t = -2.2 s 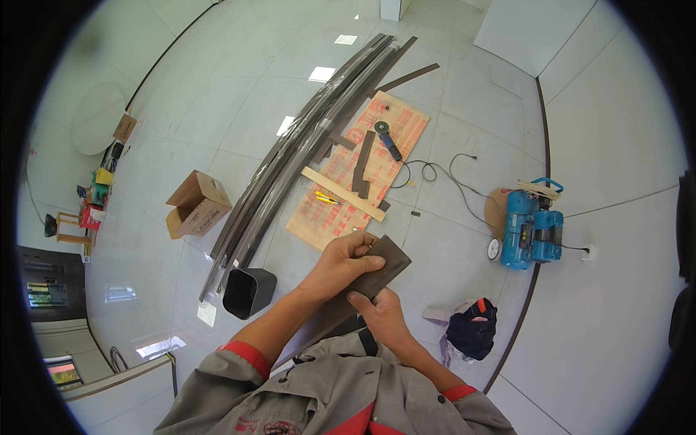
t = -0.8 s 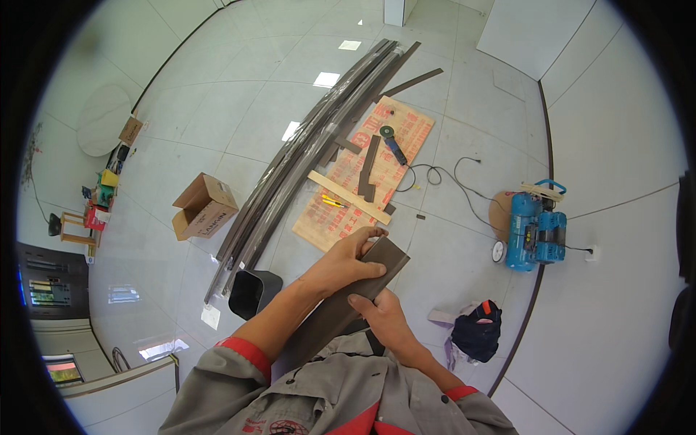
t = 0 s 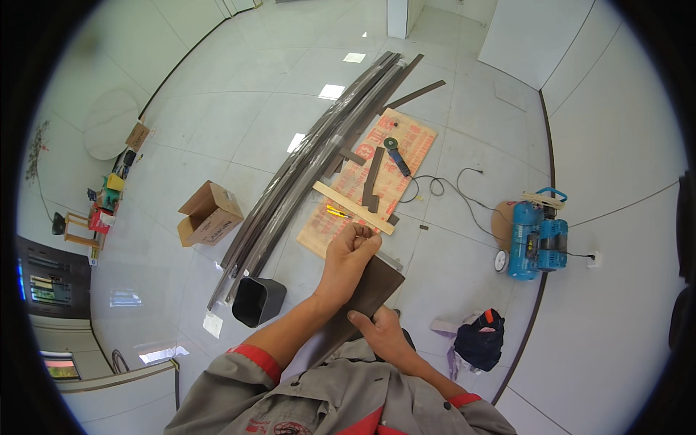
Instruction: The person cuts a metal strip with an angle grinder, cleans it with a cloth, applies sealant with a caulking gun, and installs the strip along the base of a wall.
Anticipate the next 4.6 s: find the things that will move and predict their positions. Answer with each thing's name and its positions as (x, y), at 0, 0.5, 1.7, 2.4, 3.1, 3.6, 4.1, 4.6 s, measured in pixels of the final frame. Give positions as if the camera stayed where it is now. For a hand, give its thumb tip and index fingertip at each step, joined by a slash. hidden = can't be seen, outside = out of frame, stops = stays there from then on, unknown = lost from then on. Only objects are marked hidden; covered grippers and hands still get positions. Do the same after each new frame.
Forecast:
dark brown baseboard strip: (339, 323) (327, 334) (341, 259) (279, 169) (241, 80) (226, 80) (232, 84) (218, 95)
left hand: (378, 245)/(375, 235) (383, 280)/(401, 255) (241, 247)/(250, 254) (188, 231)/(195, 229) (163, 185)/(176, 177) (188, 178)/(193, 179) (208, 193)/(211, 195) (210, 197)/(214, 199)
right hand: (353, 311)/(354, 308) (340, 320)/(344, 312) (381, 236)/(385, 234) (306, 135)/(309, 134) (244, 57)/(249, 58) (222, 77)/(226, 76) (229, 85)/(234, 82) (214, 96)/(218, 94)

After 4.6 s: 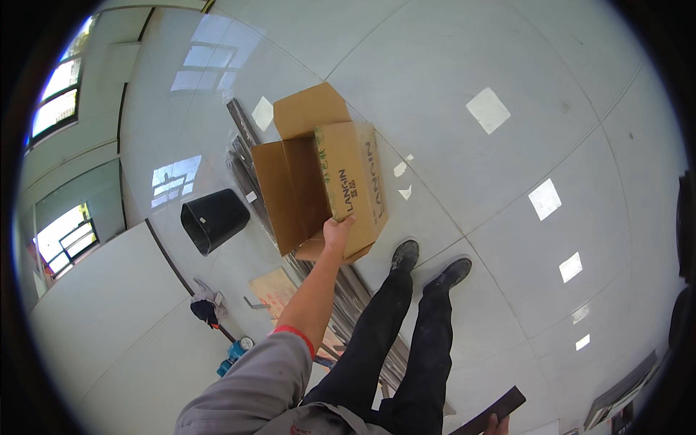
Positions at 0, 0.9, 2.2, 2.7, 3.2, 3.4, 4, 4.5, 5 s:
dark brown baseboard strip: (482, 421) (519, 377) hidden hidden hidden hidden hidden hidden hidden
left hand: (354, 218)/(351, 218) (367, 254)/(357, 254) unknown
right hand: (493, 416)/(498, 411) (506, 396)/(518, 388) unknown

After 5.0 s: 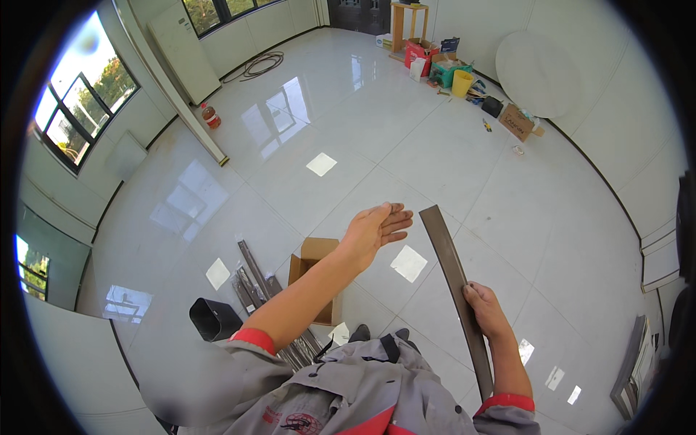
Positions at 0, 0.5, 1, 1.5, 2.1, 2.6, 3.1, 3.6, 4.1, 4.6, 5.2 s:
dark brown baseboard strip: (462, 299) (502, 317) (576, 309) (623, 296) (640, 283) (648, 264) (658, 263) (665, 266) (670, 277) (676, 282) hidden
left hand: (387, 203)/(404, 210) (492, 262)/(476, 227) (566, 211)/(555, 216) (612, 280)/(605, 286) (637, 269)/(635, 266) (649, 254)/(647, 250) (660, 257)/(659, 254) (666, 260)/(665, 256) (671, 272)/(670, 270) (676, 277)/(676, 276) unknown
right hand: (465, 289)/(461, 302) (505, 300)/(494, 319) (581, 299)/(572, 309) (630, 288)/(625, 296) (642, 289)/(641, 289) (652, 288)/(650, 288) (659, 290)/(658, 293) (665, 286)/(663, 289) (671, 300)/(669, 301) (669, 307)/(668, 307) unknown

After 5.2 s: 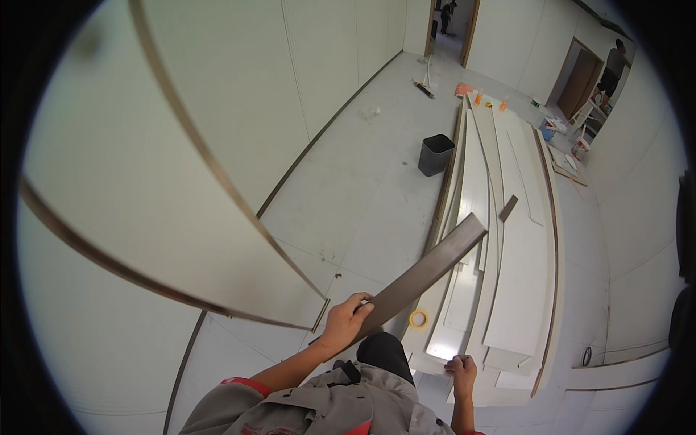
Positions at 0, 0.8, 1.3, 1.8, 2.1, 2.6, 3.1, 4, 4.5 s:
dark brown baseboard strip: (400, 291) (378, 87) (409, 64) (406, 45) (411, 38) (415, 31) (416, 27) (424, 23) (432, 24)
left hand: (370, 306)/(367, 297) (382, 92)/(383, 92) (398, 56)/(399, 58) (393, 39)/(394, 39) (398, 33)/(398, 33) (405, 27)/(405, 28) (409, 25)/(407, 25) (415, 21)/(415, 22) (428, 22)/(429, 24)
right hand: (457, 356)/(454, 357) (401, 97)/(405, 99) (421, 74)/(426, 76) (417, 50)/(421, 52) (421, 42)/(425, 44) (423, 33)/(425, 36) (422, 29)/(424, 31) (428, 24)/(430, 25) (435, 24)/(436, 26)

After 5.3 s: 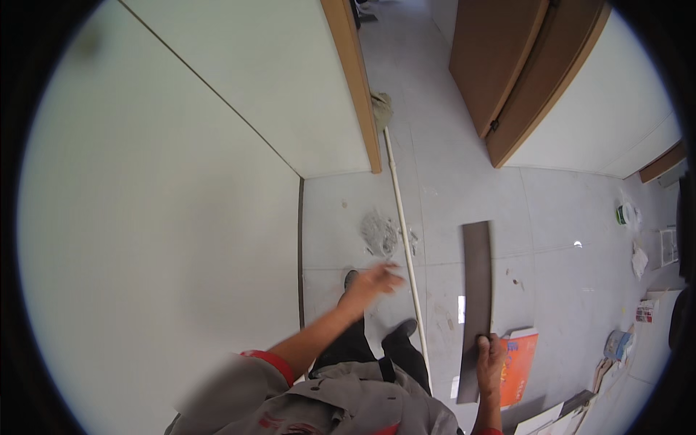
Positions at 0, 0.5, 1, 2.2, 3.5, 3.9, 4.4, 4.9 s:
dark brown baseboard strip: (477, 310) (461, 247) (414, 253) (451, 243) (466, 309) (469, 316) (469, 307) (467, 297)
long white pipe: (409, 256) (409, 256) (409, 256) (449, 286) (377, 223) stops
left hand: (392, 280)/(396, 271) (402, 264)/(397, 262) (388, 255)/(387, 252) (420, 240)/(418, 238) (452, 300)/(451, 298) (460, 307)/(458, 304) (459, 299)/(457, 296) (453, 293)/(452, 288)
right hand: (482, 338)/(480, 346) (439, 274)/(437, 270) (433, 328)/(437, 326) (452, 304)/(458, 302) (423, 411)/(421, 416) (411, 418)/(416, 424) (421, 406)/(421, 409) (416, 414)/(415, 415)

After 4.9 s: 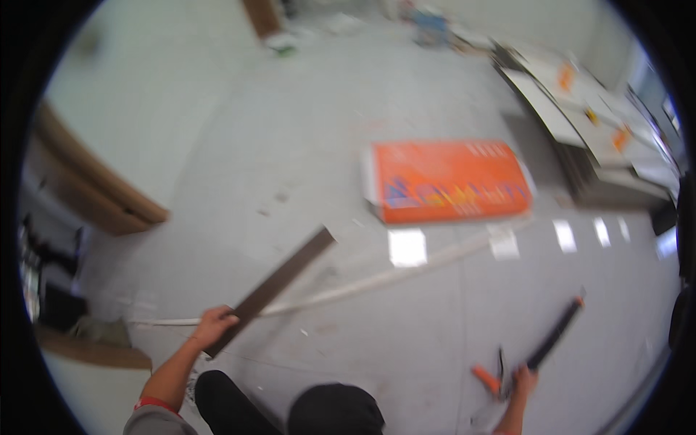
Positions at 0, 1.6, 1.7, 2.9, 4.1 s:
dark brown baseboard strip: (266, 291) (172, 388) stops
black and orange caulking gun: (541, 351) (171, 295) (172, 292) (180, 300) (163, 298)
left hand: (241, 320)/(238, 319) (174, 401)/(174, 399) (173, 401)/(173, 399) (172, 401)/(171, 399) (178, 400)/(177, 397)
right hand: (530, 371)/(532, 372) (158, 345)/(142, 316) (160, 345)/(146, 314) (166, 352)/(152, 325) (142, 337)/(126, 323)

